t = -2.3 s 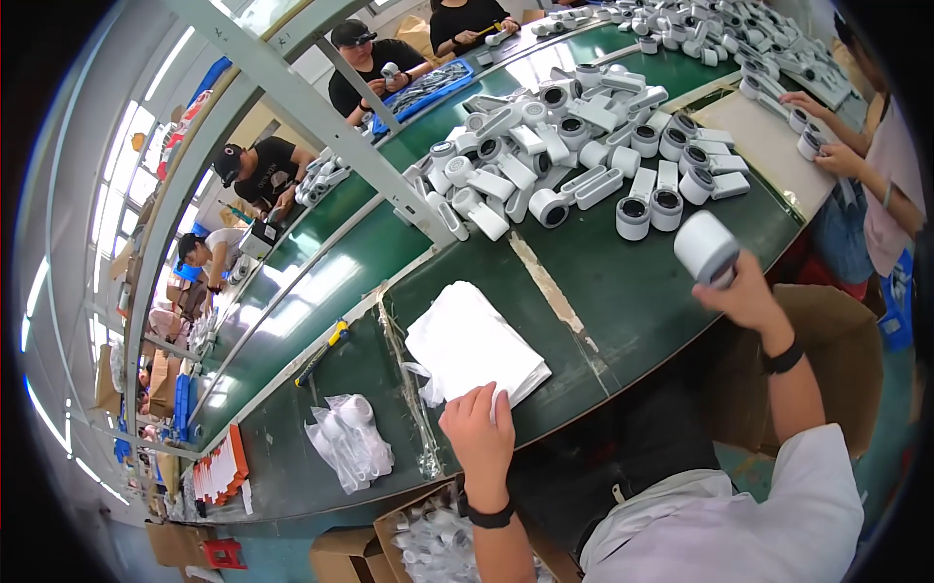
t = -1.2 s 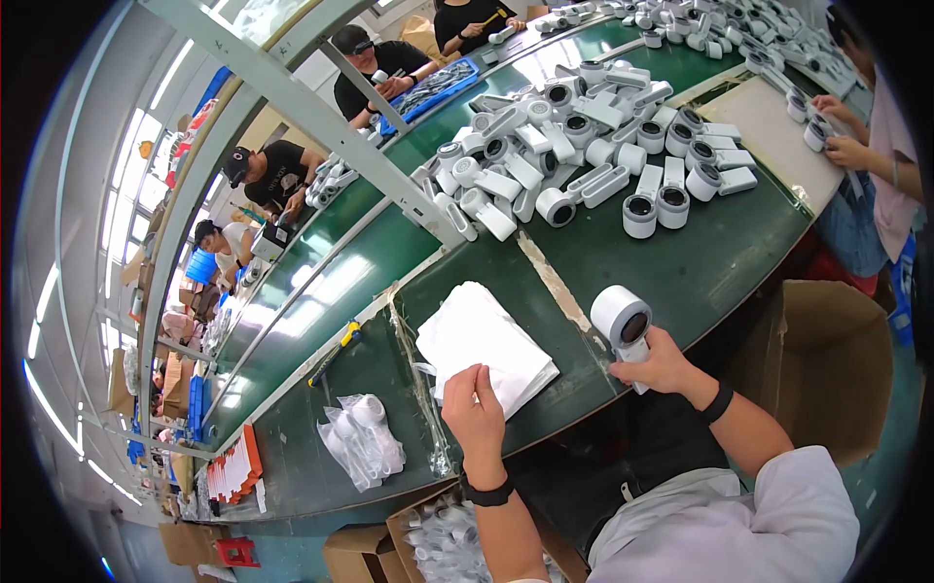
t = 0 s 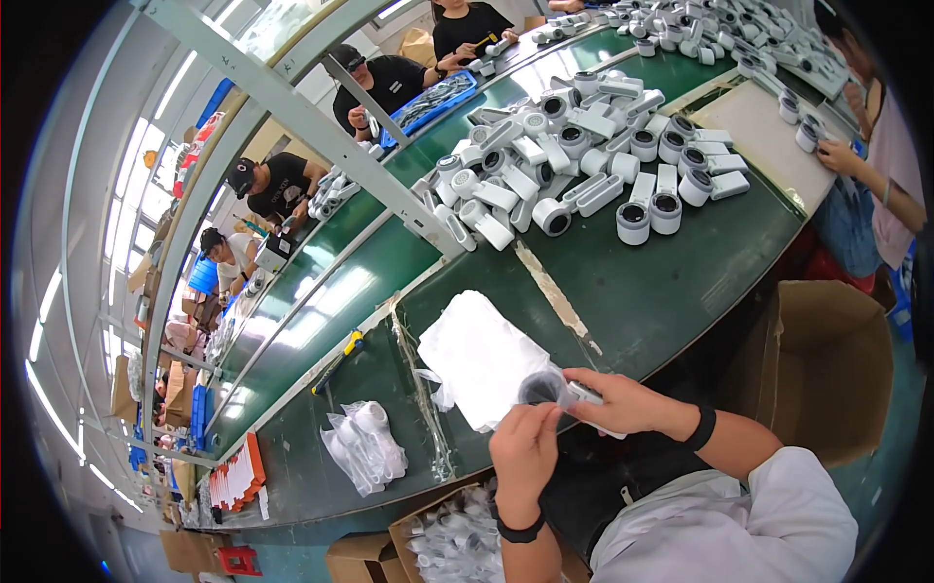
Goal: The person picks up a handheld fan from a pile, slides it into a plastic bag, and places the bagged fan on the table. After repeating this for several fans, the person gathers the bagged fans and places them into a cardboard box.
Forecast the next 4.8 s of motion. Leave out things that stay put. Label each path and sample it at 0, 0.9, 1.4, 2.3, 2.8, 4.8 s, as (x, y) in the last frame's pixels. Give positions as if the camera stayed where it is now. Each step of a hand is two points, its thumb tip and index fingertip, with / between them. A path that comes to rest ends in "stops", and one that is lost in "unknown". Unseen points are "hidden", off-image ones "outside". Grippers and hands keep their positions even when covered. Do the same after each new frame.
white handheld fan: (562, 392) (543, 409) (439, 435) (349, 463) (348, 467) hidden
translucent plastic bag: (522, 376) (543, 401) (451, 429) (349, 463) (348, 467) hidden
left hand: (557, 409)/(550, 406) (558, 428)/(554, 399) (477, 458)/(466, 448) (361, 477)/(354, 481) (370, 472)/(360, 477) (388, 441)/(369, 449)
right hand: (573, 413)/(564, 377) (578, 384)/(570, 370) (589, 410)/(582, 404) (586, 390)/(586, 388) stops

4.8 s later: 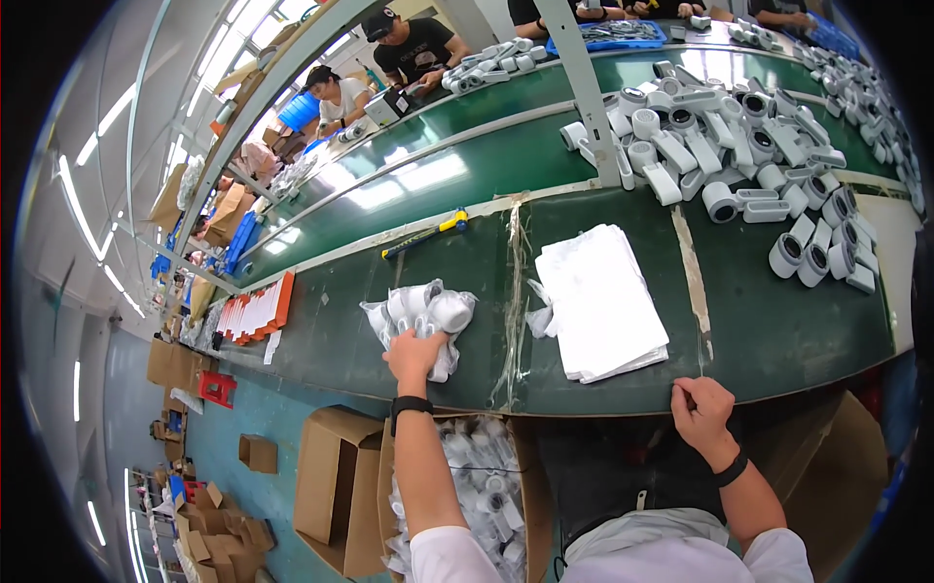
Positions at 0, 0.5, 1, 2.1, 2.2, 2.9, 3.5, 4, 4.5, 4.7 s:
bunch of bagged fans: (420, 324) (377, 384) (405, 534) (413, 460) (415, 454) hidden hidden hidden hidden hidden
left hand: (443, 337)/(416, 336) (406, 401)/(379, 405) (428, 533)/(423, 543) (426, 462)/(411, 464) (424, 464)/(412, 466) (480, 340)/(477, 337) (473, 336)/(476, 337) (468, 333)/(471, 336) stops

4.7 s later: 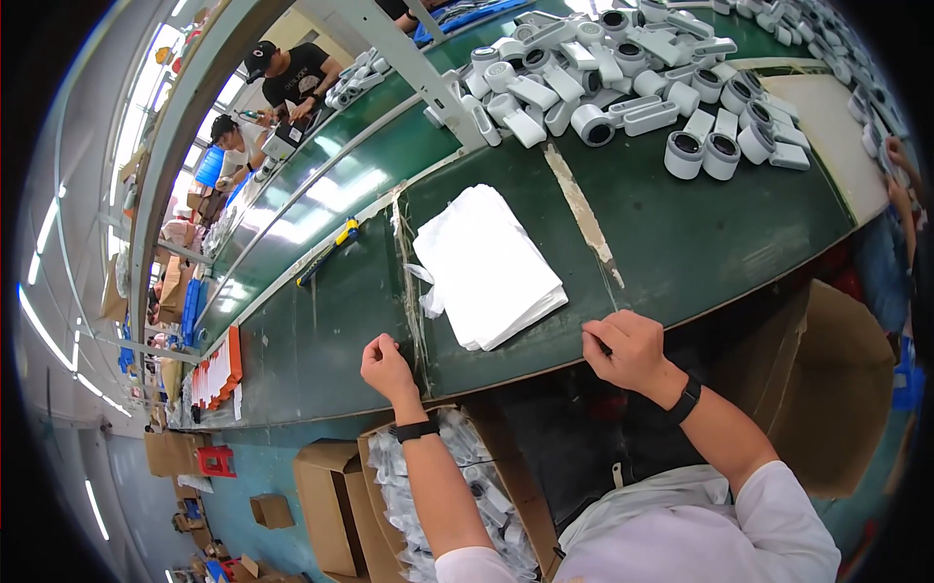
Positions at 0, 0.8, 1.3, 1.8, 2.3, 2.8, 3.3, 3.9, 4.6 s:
white handheld fan: (722, 149) (722, 149) (722, 149) (722, 149) (722, 149) (722, 149) (722, 149) (701, 162) (652, 184)
left hand: (381, 335)/(388, 338) (380, 336)/(386, 338) (385, 331)/(391, 333) (385, 331)/(391, 333) (383, 334)/(389, 336) (381, 336)/(387, 337) (378, 340)/(385, 342) (378, 346)/(386, 347) (514, 310)/(501, 296)
right hand: (593, 332)/(592, 329) (647, 362)/(647, 357) (727, 392)/(735, 380) (714, 312)/(716, 308) (703, 411)/(697, 404) (714, 400)/(719, 372) (746, 195)/(743, 166) (714, 169)/(689, 142) (659, 206)/(656, 195)

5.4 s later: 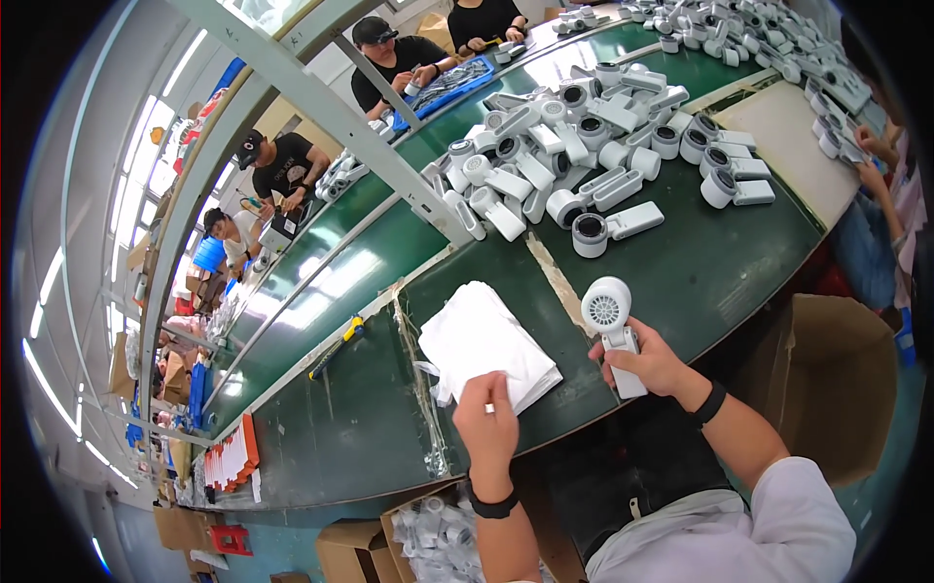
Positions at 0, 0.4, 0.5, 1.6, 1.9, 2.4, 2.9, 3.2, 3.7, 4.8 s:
white handheld fan: (613, 328) (576, 347) (578, 341) (572, 393) (581, 363) (513, 395) (361, 439) stops
translucent plastic bag: (486, 354) (513, 369) (516, 379) (523, 375) (577, 369) (521, 395) (367, 440) stops
white handheld fan: (610, 229) (610, 229) (610, 229) (610, 229) (610, 229) (610, 229) (575, 258) (563, 269) (546, 277) (590, 343)
translucent plastic bag: hidden hidden hidden hidden hidden hidden hidden hidden (484, 356) (527, 383)
left hand: (504, 377)/(499, 374) (537, 389)/(538, 385) (516, 391)/(522, 388) (559, 402)/(555, 398) (611, 433)/(610, 431) (537, 437)/(531, 410) (381, 449)/(366, 452) (418, 425)/(385, 424) (507, 384)/(502, 380) (540, 387)/(537, 381)
right hand: (608, 356)/(599, 330) (560, 401)/(569, 355) (559, 386)/(568, 352) (578, 411)/(570, 366) (581, 378)/(574, 351) (569, 403)/(569, 393) (609, 262)/(600, 230) (604, 254)/(595, 235) (595, 298)/(583, 262) (602, 384)/(603, 349)

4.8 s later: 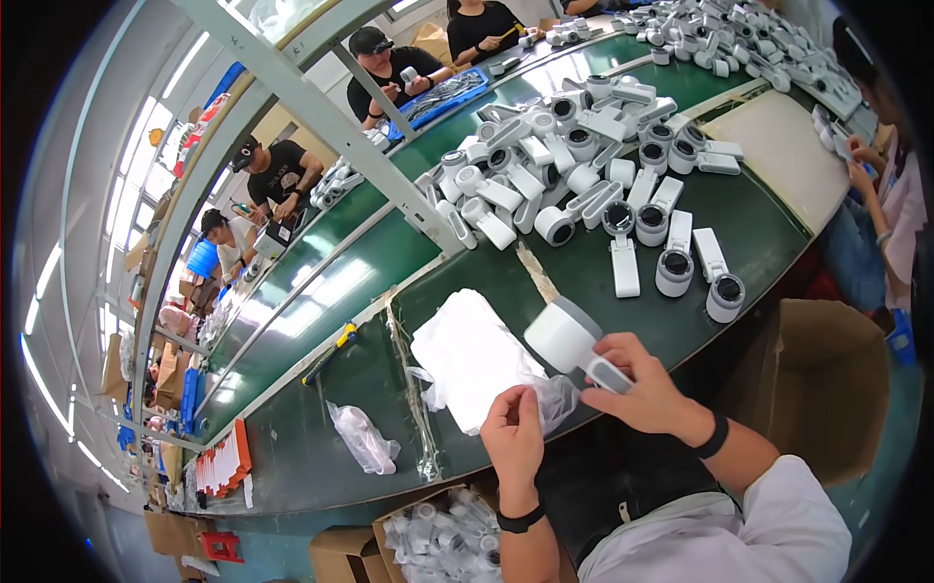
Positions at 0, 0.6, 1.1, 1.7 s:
white handheld fan: (579, 345) (590, 429) (571, 402) (571, 383)
left hand: (531, 390)/(529, 384) (537, 392)/(536, 385) (534, 396)/(526, 392) (555, 405)/(551, 395)
right hand: (592, 387)/(593, 353) (622, 435)/(581, 397) (597, 422)/(579, 381) (585, 401)/(572, 371)

